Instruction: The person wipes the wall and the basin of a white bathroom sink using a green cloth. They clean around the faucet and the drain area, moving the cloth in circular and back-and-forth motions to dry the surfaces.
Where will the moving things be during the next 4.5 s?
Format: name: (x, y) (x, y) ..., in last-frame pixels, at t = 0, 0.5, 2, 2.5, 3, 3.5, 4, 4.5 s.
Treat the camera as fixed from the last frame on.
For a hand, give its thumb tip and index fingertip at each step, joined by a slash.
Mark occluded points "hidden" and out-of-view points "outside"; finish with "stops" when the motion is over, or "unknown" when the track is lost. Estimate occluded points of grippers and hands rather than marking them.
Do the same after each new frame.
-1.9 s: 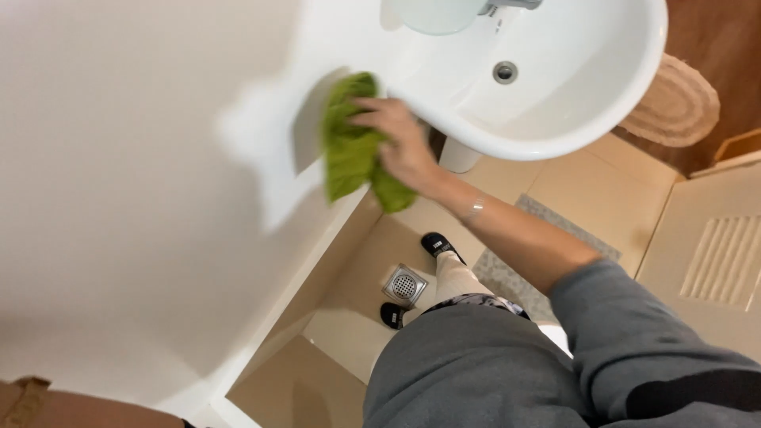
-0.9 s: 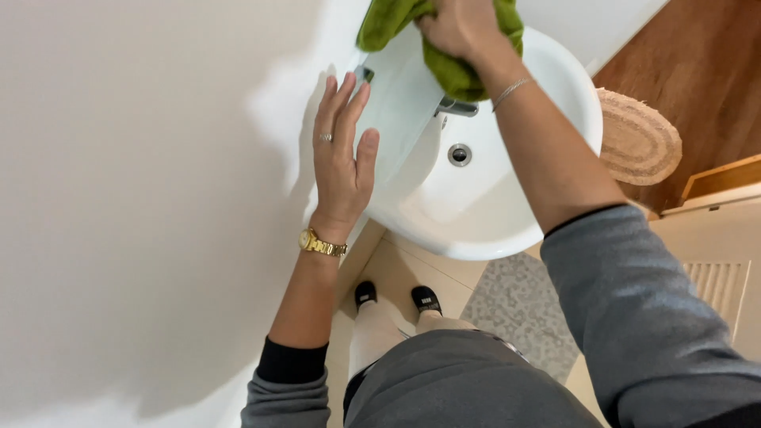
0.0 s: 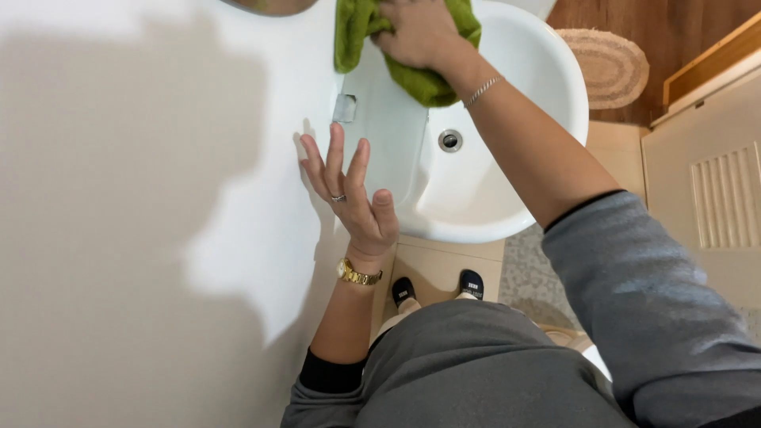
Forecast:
green cloth: (407, 42) (385, 149) (390, 93) (393, 77) (393, 115) (396, 64) (392, 122) (402, 35)
left hand: (387, 195)/(368, 141) (399, 186)/(384, 142) (406, 156)/(396, 128) stops
right hand: (377, 44)/(373, 16) (371, 179)/(351, 159) (376, 119)/(364, 95) (389, 89)/(362, 64) (390, 134)/(367, 114) (380, 79)/(364, 48) (373, 137)/(357, 101) (375, 45)/(373, 17)

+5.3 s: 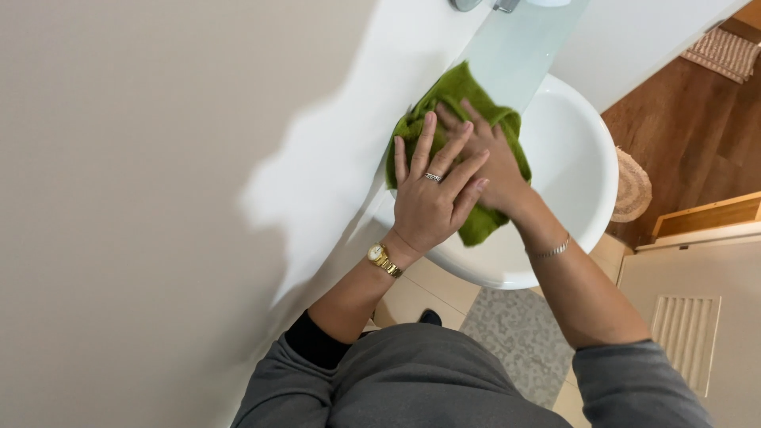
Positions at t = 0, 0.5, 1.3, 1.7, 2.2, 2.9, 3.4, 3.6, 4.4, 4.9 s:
green cloth: (461, 149) (500, 85) (510, 69) (470, 135) (496, 80) (458, 165) (510, 71) (504, 81) (511, 68) (475, 130)
left hand: (483, 178)/(488, 154) (480, 170)/(485, 151) (480, 174)/(484, 156) (479, 175)/(485, 152) (479, 174)/(484, 153) (480, 176)/(485, 151) (477, 171)/(482, 155) (479, 170)/(484, 155) (479, 168)/(484, 156) (501, 188)/(503, 153)
right hand: (436, 166)/(427, 125) (471, 83)/(484, 49) (483, 61)/(495, 26) (455, 146)/(442, 114) (475, 80)/(482, 40) (440, 192)/(423, 161) (486, 62)/(497, 33) (475, 81)/(488, 46) (487, 58)/(500, 25) (459, 142)/(447, 113)

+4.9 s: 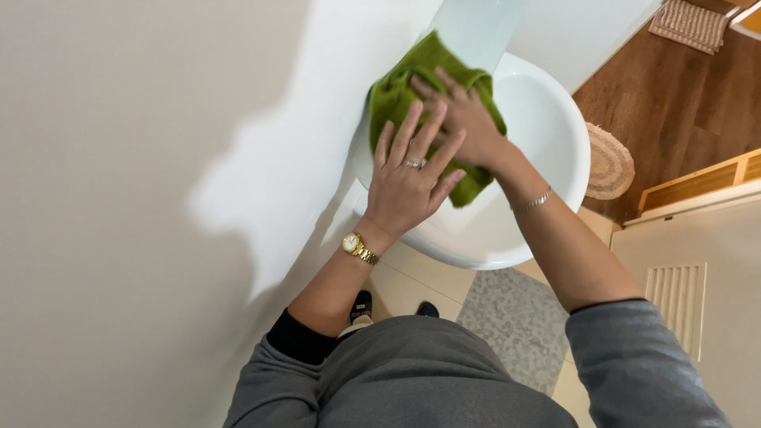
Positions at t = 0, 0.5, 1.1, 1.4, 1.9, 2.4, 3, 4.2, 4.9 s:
green cloth: (438, 114) (459, 64) (432, 127) (452, 67) (429, 116) (462, 59) (441, 147) (428, 142) (443, 109)
left hand: (462, 167)/(460, 132) (469, 170)/(452, 111) (441, 176)/(443, 146) (431, 182)/(422, 150) (429, 183)/(427, 163) (440, 115)/(428, 67) (420, 98)/(422, 63) (451, 145)/(425, 103) (465, 122)/(439, 78)
right hand: (423, 127)/(409, 100) (437, 63)/(439, 45) (426, 141)/(403, 116) (440, 70)/(430, 38) (413, 129)/(408, 99) (440, 56)/(441, 22) (403, 159)/(402, 117) (418, 153)/(408, 108) (432, 99)/(429, 68)

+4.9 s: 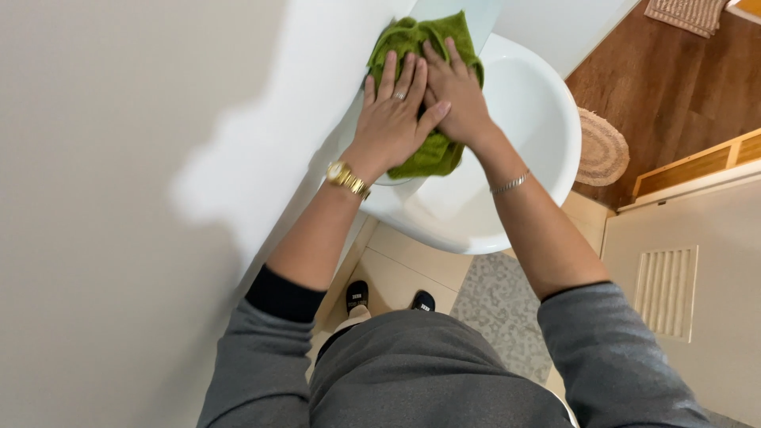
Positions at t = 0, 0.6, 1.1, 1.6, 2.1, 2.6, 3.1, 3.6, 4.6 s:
green cloth: (426, 93) (430, 71) (420, 100) (436, 66) (421, 107) (448, 54) (416, 133) (454, 55) (459, 47)
left hand: (446, 105)/(421, 61) (398, 117)/(394, 76) (388, 120)/(388, 81) (398, 120)/(395, 93) (387, 122)/(387, 83) (384, 118)/(390, 87) (370, 119)/(387, 86) (375, 116)/(387, 87) (378, 114)/(388, 88)
right hand: (415, 83)/(411, 52) (393, 88)/(407, 55) (387, 118)/(388, 79) (402, 60)/(418, 44) (393, 119)/(391, 93) (410, 40)/(427, 21) (387, 160)/(384, 135) (426, 37)/(434, 20) (436, 31)/(441, 25)

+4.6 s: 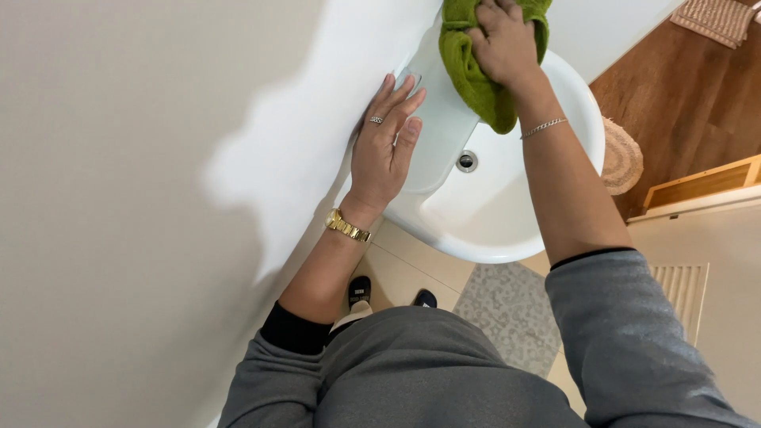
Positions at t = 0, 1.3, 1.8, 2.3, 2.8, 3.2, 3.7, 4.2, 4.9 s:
green cloth: (493, 50) (450, 117) (482, 61) (454, 100) (463, 81) (487, 65) (455, 106) (499, 52) (474, 74)
right hand: (472, 32)/(476, 26) (428, 133)/(423, 98) (459, 62)/(461, 32) (435, 115)/(434, 89) (442, 85)/(444, 64) (459, 57)/(466, 35) (438, 124)/(434, 99) (479, 41)/(484, 23) (454, 73)/(458, 48)

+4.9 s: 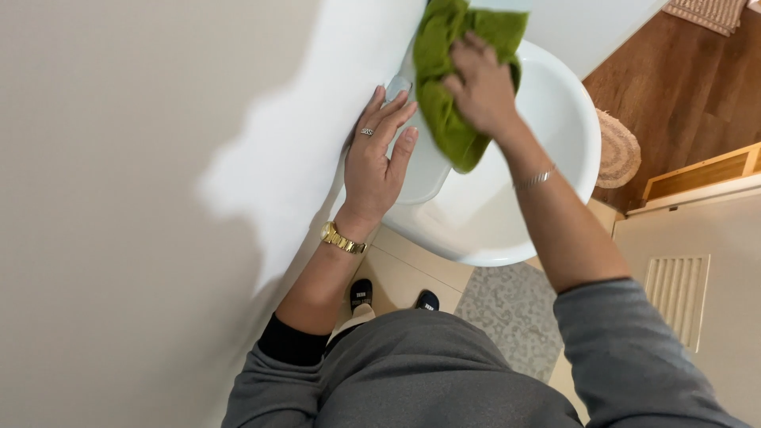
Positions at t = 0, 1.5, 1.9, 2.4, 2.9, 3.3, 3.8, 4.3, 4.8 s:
green cloth: (466, 78) (485, 70) (446, 134) (496, 50) (443, 149) (483, 64) (445, 129) (493, 45) (445, 130)
right hand: (445, 79)/(448, 53) (467, 58)/(471, 36) (433, 152)/(433, 142) (478, 26)/(487, 29) (416, 169)/(425, 154) (450, 50)/(466, 23) (430, 142)/(427, 111) (468, 33)/(480, 37) (433, 143)/(426, 123)

